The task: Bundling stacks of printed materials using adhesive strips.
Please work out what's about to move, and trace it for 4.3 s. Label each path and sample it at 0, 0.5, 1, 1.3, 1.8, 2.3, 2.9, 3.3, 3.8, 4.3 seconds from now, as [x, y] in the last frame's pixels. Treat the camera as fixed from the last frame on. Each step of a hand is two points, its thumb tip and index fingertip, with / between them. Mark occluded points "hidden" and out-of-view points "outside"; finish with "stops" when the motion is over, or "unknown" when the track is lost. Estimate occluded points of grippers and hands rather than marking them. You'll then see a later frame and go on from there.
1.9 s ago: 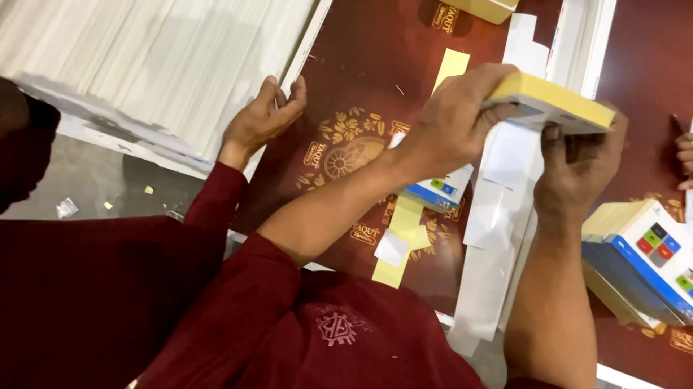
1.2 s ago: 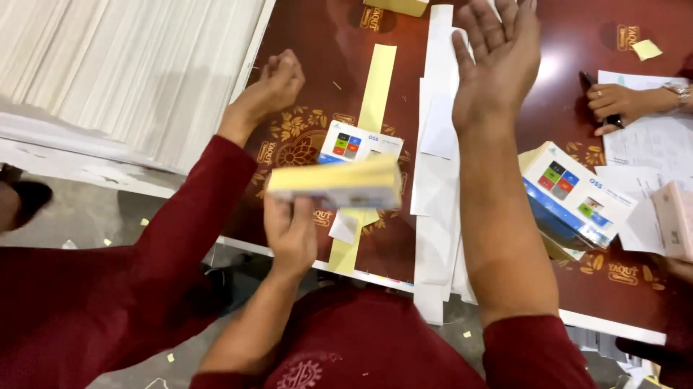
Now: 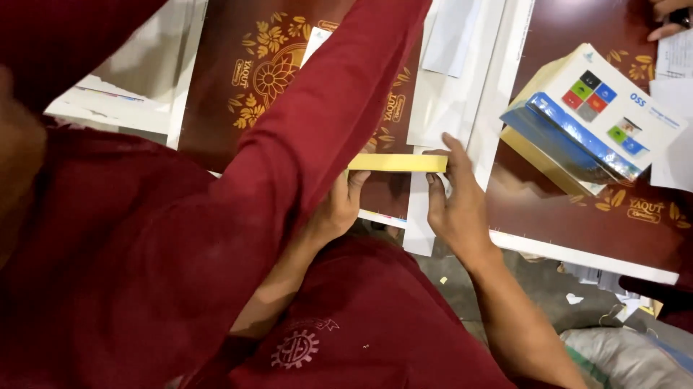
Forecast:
stack of printed OSS cards with yellow edges: [397, 163] [388, 158] [401, 157] [403, 158] [392, 152] [397, 147] [402, 135] [380, 90] [350, 12] [350, 22]
left hand: [366, 170]/[362, 149] [355, 157]/[347, 140] [356, 160]/[350, 137] [359, 159]/[357, 143] [363, 159]/[361, 134] [354, 151]/[355, 135] [352, 131]/[349, 112] [329, 85]/[325, 70] outside [299, 6]/[304, 12]
right hand: [433, 177]/[451, 133] [434, 178]/[433, 136] [441, 172]/[459, 136] [443, 170]/[458, 134] [443, 176]/[443, 138] [439, 170]/[442, 131] [441, 150]/[459, 122] [421, 94]/[431, 72] [385, 21]/[394, 13] [383, 29]/[398, 18]

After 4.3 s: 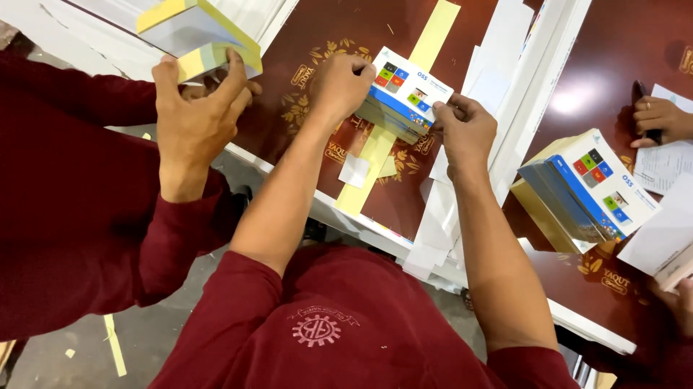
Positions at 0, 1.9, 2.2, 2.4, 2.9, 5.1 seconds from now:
stack of printed OSS cards with yellow edges: [409, 90] hidden hidden [424, 120] stops
left hand: [372, 66]/[373, 71] [419, 161]/[416, 138] [431, 154]/[419, 128] [380, 127]/[376, 98] outside unknown

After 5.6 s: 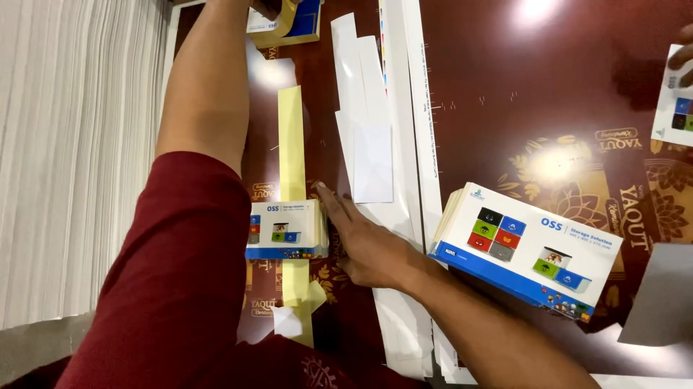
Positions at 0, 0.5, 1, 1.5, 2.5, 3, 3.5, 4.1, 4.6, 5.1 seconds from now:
thicker stack of printed OSS cards with yellow edges: hidden hidden hidden hidden hidden hidden [140, 174] [301, 352] outside outside
right hand: [347, 262]/[325, 182] [353, 265]/[324, 183] [356, 268]/[320, 187] [343, 274]/[317, 190] [341, 285]/[326, 204] [377, 242]/[356, 168] [319, 281]/[305, 233] [308, 369]/[306, 337] outside outside/[330, 388]

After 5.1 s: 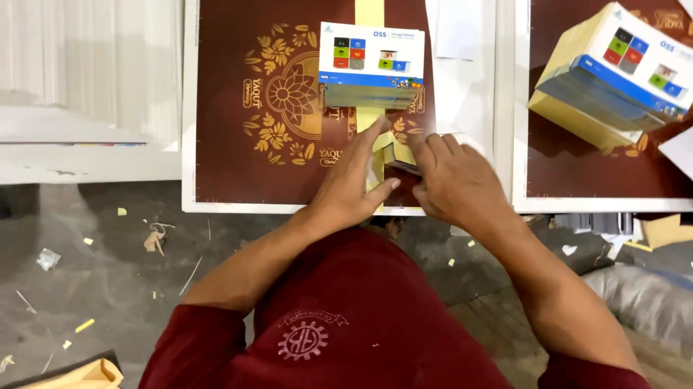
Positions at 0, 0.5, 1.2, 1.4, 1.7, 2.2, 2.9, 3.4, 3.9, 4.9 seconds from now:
thicker stack of printed OSS cards with yellow edges: [402, 158] [416, 158] [452, 94] outside outside outside outside outside outside outside
left hand: [396, 184]/[380, 117] [377, 159]/[377, 132] [405, 79]/[421, 69] outside outside outside outside outside outside outside
right hand: [418, 191]/[415, 141] [427, 180]/[446, 142] [502, 99]/[496, 73] [518, 9]/outside outside outside outside outside outside outside

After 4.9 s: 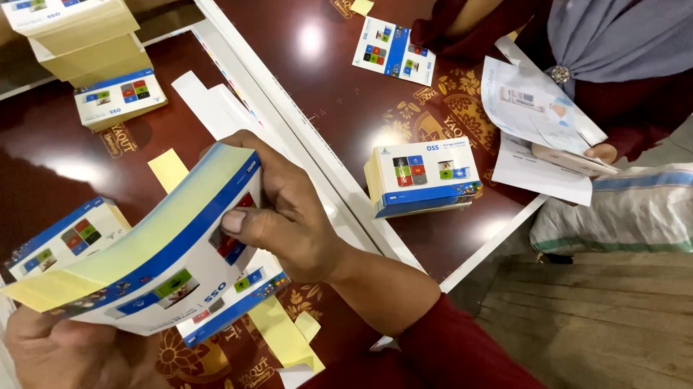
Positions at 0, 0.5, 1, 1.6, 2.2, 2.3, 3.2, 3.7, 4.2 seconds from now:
thicker stack of printed OSS cards with yellow edges: [149, 241] [154, 243] [171, 249] [174, 252] [218, 193] [221, 186] [245, 180] [248, 179] [228, 174]
left hand: [81, 298]/[100, 246] [91, 301]/[108, 253] [97, 301]/[124, 262] [104, 311]/[131, 267] [177, 205]/[196, 187] [178, 199]/[199, 181] [193, 196]/[218, 180] [188, 198]/[215, 181] [166, 194]/[209, 179]
right hand: [235, 221]/[213, 179] [242, 225]/[213, 183] [249, 221]/[216, 179] [252, 219]/[219, 177] [258, 142]/[219, 140] [263, 140]/[232, 140] [271, 125]/[228, 139] [276, 118]/[230, 134] [265, 131]/[238, 134]

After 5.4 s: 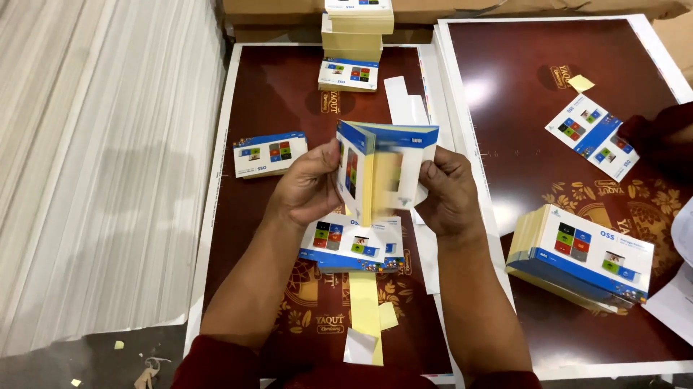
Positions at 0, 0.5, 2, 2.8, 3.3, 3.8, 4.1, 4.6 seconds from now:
thicker stack of printed OSS cards with yellow edges: [384, 168] [384, 172] [392, 230] [395, 311] [359, 264] [280, 259] [388, 259] [369, 234]
left hand: [335, 147]/[357, 139] [334, 155]/[354, 149] [343, 262]/[340, 244] [362, 344]/[366, 309] [361, 308]/[355, 274] [306, 300]/[294, 275] [395, 304]/[383, 271] [387, 300]/[372, 276]
right hand: [428, 166]/[408, 150] [432, 169]/[410, 164] [432, 227]/[426, 201] [415, 306]/[428, 251] [398, 316]/[397, 248] [408, 323]/[406, 294] [367, 326]/[403, 271] [367, 299]/[394, 223]

